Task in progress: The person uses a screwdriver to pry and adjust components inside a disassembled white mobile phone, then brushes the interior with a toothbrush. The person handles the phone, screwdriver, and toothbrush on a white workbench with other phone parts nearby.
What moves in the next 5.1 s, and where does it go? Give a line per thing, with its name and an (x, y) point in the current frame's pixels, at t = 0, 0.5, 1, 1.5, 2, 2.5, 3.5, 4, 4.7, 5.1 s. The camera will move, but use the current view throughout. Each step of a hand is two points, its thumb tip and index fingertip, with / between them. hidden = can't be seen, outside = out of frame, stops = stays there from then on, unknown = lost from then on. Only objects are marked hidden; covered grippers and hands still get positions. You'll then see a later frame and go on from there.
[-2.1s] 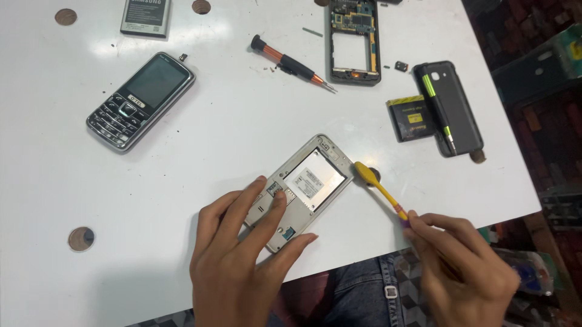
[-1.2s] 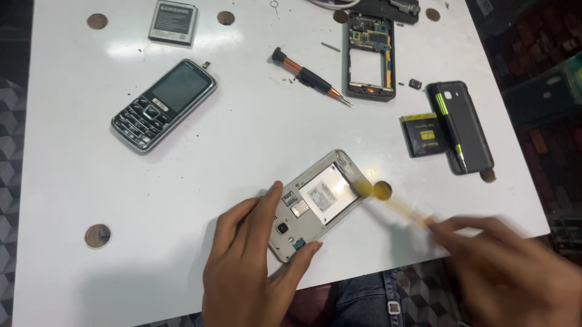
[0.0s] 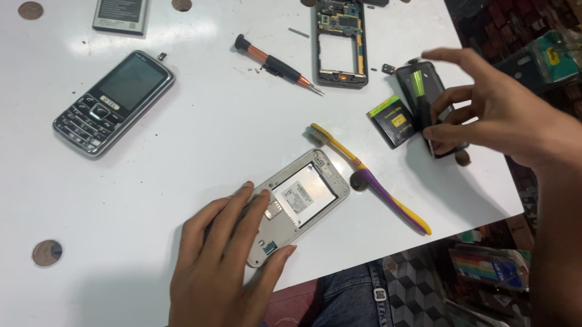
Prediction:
green and black screwdriver: (423, 104) (386, 114) (397, 139) (391, 134) (377, 149) (372, 149) (367, 146) (373, 142) stops
left hand: (285, 253)/(260, 200) (284, 252)/(263, 201) (292, 258)/(285, 208) (285, 252)/(297, 221) stops
right hand: (435, 134)/(434, 60) (389, 147)/(407, 41) (382, 148)/(435, 87) (376, 150)/(436, 98) (361, 173)/(405, 115) (359, 174)/(397, 122) (367, 163)/(400, 113) (349, 168)/(407, 115) (343, 166)/(398, 110) (352, 164)/(404, 112)

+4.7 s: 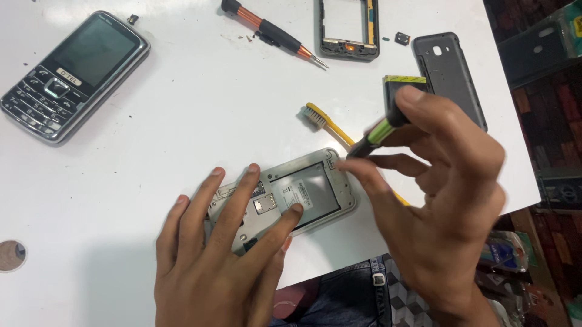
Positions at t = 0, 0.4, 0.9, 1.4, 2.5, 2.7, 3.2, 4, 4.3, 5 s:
green and black screwdriver: (379, 133) (381, 129) (397, 122) (391, 145) (397, 120) (397, 120) (397, 121) (397, 122) (399, 121) (383, 137)
right hand: (347, 158)/(419, 91) (357, 155)/(427, 93) (387, 145)/(460, 80) (371, 159)/(444, 109) (384, 143)/(458, 80) (386, 144)/(458, 82) (383, 145)/(458, 81) (383, 147)/(458, 81) (386, 147)/(462, 85) (360, 147)/(427, 91)

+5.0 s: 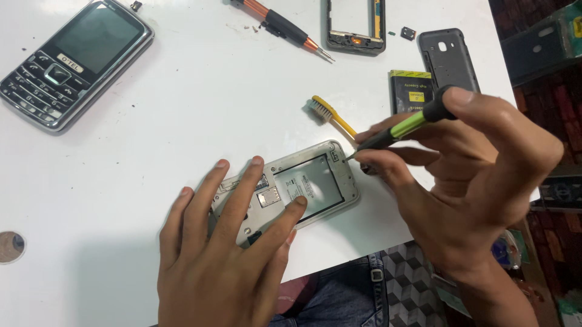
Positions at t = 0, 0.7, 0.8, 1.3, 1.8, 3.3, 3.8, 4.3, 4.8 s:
white phone with back cover removed: (287, 191) (288, 191) (288, 191) (288, 190) (289, 189) (287, 190) (279, 198) (300, 191) (297, 194)
yellow and purple toothbrush: (373, 158) (373, 158) (373, 158) (373, 158) (373, 158) (373, 158) (415, 139) (505, 97) (505, 97)
green and black screwdriver: (402, 128) (396, 124) (401, 119) (410, 118) (408, 123) (419, 119) (430, 136) (529, 94) (436, 142)
left hand: (286, 243)/(301, 209) (284, 245)/(299, 212) (283, 247)/(298, 214) (286, 246)/(300, 212) (286, 245)/(300, 209) (289, 243)/(300, 213) (329, 244)/(304, 188) (345, 224)/(341, 134) (336, 242)/(344, 146)
right hand: (375, 138)/(457, 79) (368, 153)/(451, 88) (372, 149)/(454, 86) (386, 146)/(466, 84) (377, 136)/(452, 76) (406, 139)/(447, 95) (420, 159)/(429, 121) (504, 123)/(502, 115) (438, 133)/(436, 128)

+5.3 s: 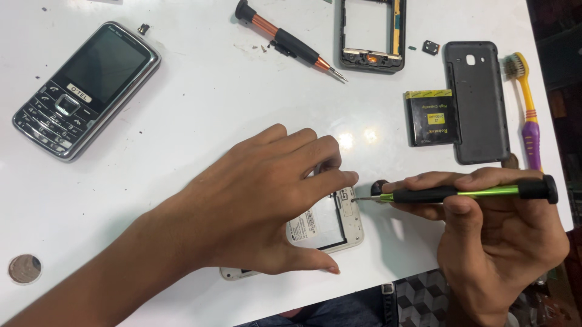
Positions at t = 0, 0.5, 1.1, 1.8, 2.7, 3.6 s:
green and black screwdriver: (457, 193) (461, 191) (443, 144) (449, 141) (394, 110) (405, 130)
left hand: (330, 280)/(343, 179) (330, 283)/(342, 182) (336, 181)/(336, 174) (298, 94)/(318, 68) (322, 191)/(321, 170) (317, 184)/(313, 174)
right hand: (456, 183)/(456, 180) (468, 181)/(468, 180) (465, 136)/(448, 133) (451, 133)/(454, 120) (377, 134)/(457, 54) (368, 160)/(393, 104)

